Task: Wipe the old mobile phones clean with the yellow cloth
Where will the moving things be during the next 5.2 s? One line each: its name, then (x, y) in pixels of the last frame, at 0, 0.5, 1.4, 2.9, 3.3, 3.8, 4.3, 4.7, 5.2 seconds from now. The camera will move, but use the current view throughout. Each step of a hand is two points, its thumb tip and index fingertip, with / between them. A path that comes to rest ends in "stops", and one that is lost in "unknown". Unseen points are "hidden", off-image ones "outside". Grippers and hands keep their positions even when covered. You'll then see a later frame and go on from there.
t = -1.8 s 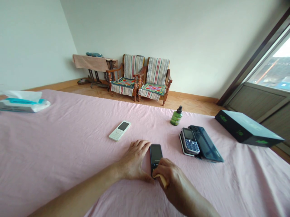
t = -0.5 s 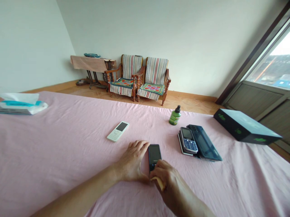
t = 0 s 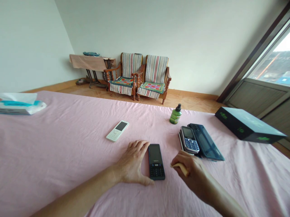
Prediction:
yellow cloth: (181, 168) (170, 171) (168, 169) (157, 180) (176, 164) (170, 178) (169, 176) (166, 174) (163, 173)
right hand: (176, 166)/(172, 173) (168, 170)/(161, 175) (167, 171)/(161, 175) (153, 173)/(146, 183) (169, 163)/(163, 166) (169, 177)/(161, 185) (169, 174)/(160, 180) (165, 172)/(158, 178) (163, 170)/(155, 177)

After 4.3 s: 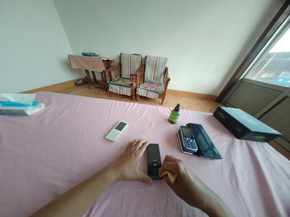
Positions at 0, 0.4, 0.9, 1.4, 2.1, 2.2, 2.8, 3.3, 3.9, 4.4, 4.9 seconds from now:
yellow cloth: (168, 175) (165, 172) (162, 172) (155, 176) (160, 174) (155, 176) (160, 175) (167, 173) (165, 170) (158, 172) (168, 158)
left hand: (152, 183)/(151, 144) (151, 182)/(151, 144) (150, 180)/(152, 144) (150, 181)/(152, 144) (148, 182)/(150, 144) (148, 180)/(151, 144) (148, 182)/(152, 144) (151, 181)/(151, 144) (152, 183)/(152, 144) (150, 181)/(152, 144) (152, 185)/(151, 139)
right hand: (168, 173)/(159, 179) (164, 171)/(157, 177) (162, 169)/(155, 176) (156, 170)/(151, 178) (159, 172)/(153, 177) (155, 171)/(150, 179) (158, 172)/(153, 178) (166, 170)/(159, 174) (165, 169)/(159, 173) (155, 168)/(152, 177) (163, 155)/(158, 155)

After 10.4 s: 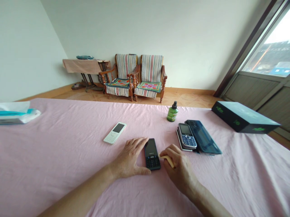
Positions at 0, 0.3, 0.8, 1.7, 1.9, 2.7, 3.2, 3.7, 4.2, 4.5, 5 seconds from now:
yellow cloth: (168, 160) (165, 162) (165, 162) (163, 163) (163, 162) (166, 166) (166, 166) (162, 168) (159, 170) (156, 169) (155, 169)
right hand: (166, 160)/(160, 159) (165, 164)/(157, 162) (165, 163)/(157, 163) (164, 163)/(156, 164) (164, 163)/(156, 164) (167, 168)/(159, 169) (166, 168)/(158, 170) (165, 170)/(156, 171) (161, 170)/(152, 172) (156, 169)/(149, 172) (156, 168)/(149, 172)

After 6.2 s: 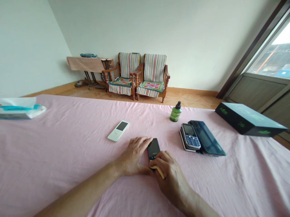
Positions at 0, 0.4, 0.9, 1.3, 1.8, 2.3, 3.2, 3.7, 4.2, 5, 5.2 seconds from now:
yellow cloth: (158, 169) (158, 171) (161, 169) (164, 169) (159, 172) (160, 171) (165, 156) (158, 141) (155, 142) (167, 164) (162, 157)
left hand: (154, 175)/(155, 140) (153, 174)/(155, 140) (154, 173)/(155, 139) (155, 173)/(155, 140) (154, 173)/(154, 140) (154, 174)/(155, 139) (155, 174)/(153, 138) (154, 174)/(152, 135) (153, 173)/(148, 131) (154, 176)/(153, 143) (155, 175)/(156, 150)
right hand: (157, 168)/(151, 172) (158, 168)/(151, 172) (160, 167)/(154, 171) (165, 170)/(156, 171) (158, 170)/(152, 173) (159, 169)/(152, 173) (165, 155)/(157, 158) (158, 139)/(152, 143) (155, 142)/(148, 147) (164, 165)/(156, 166) (160, 156)/(154, 156)

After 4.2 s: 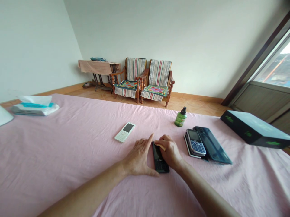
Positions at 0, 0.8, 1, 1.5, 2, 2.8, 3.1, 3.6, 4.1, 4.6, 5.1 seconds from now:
black keypad phone: (160, 157) (160, 158) (160, 156) (160, 149) (158, 149) (162, 151) stops
yellow cloth: (160, 145) (172, 168) (167, 160) (167, 156) (177, 149) (184, 143) (174, 147) (165, 156) (171, 153) (174, 149) (159, 158)
left hand: (158, 176)/(154, 133) (159, 179)/(159, 146) (160, 178)/(162, 153) (157, 164)/(164, 152) (153, 156)/(160, 151) (155, 157)/(162, 153) (155, 157)/(163, 153) (156, 158)/(164, 153) (155, 157)/(163, 153) (155, 158)/(162, 154) (157, 159)/(161, 157)
right hand: (160, 145)/(154, 149) (169, 169)/(162, 169) (166, 160)/(160, 159) (159, 157)/(159, 156) (170, 148)/(169, 147) (182, 142)/(177, 135) (175, 146)/(168, 142) (167, 153)/(159, 149) (171, 151)/(163, 145) (174, 148)/(166, 143) (159, 165)/(151, 155)

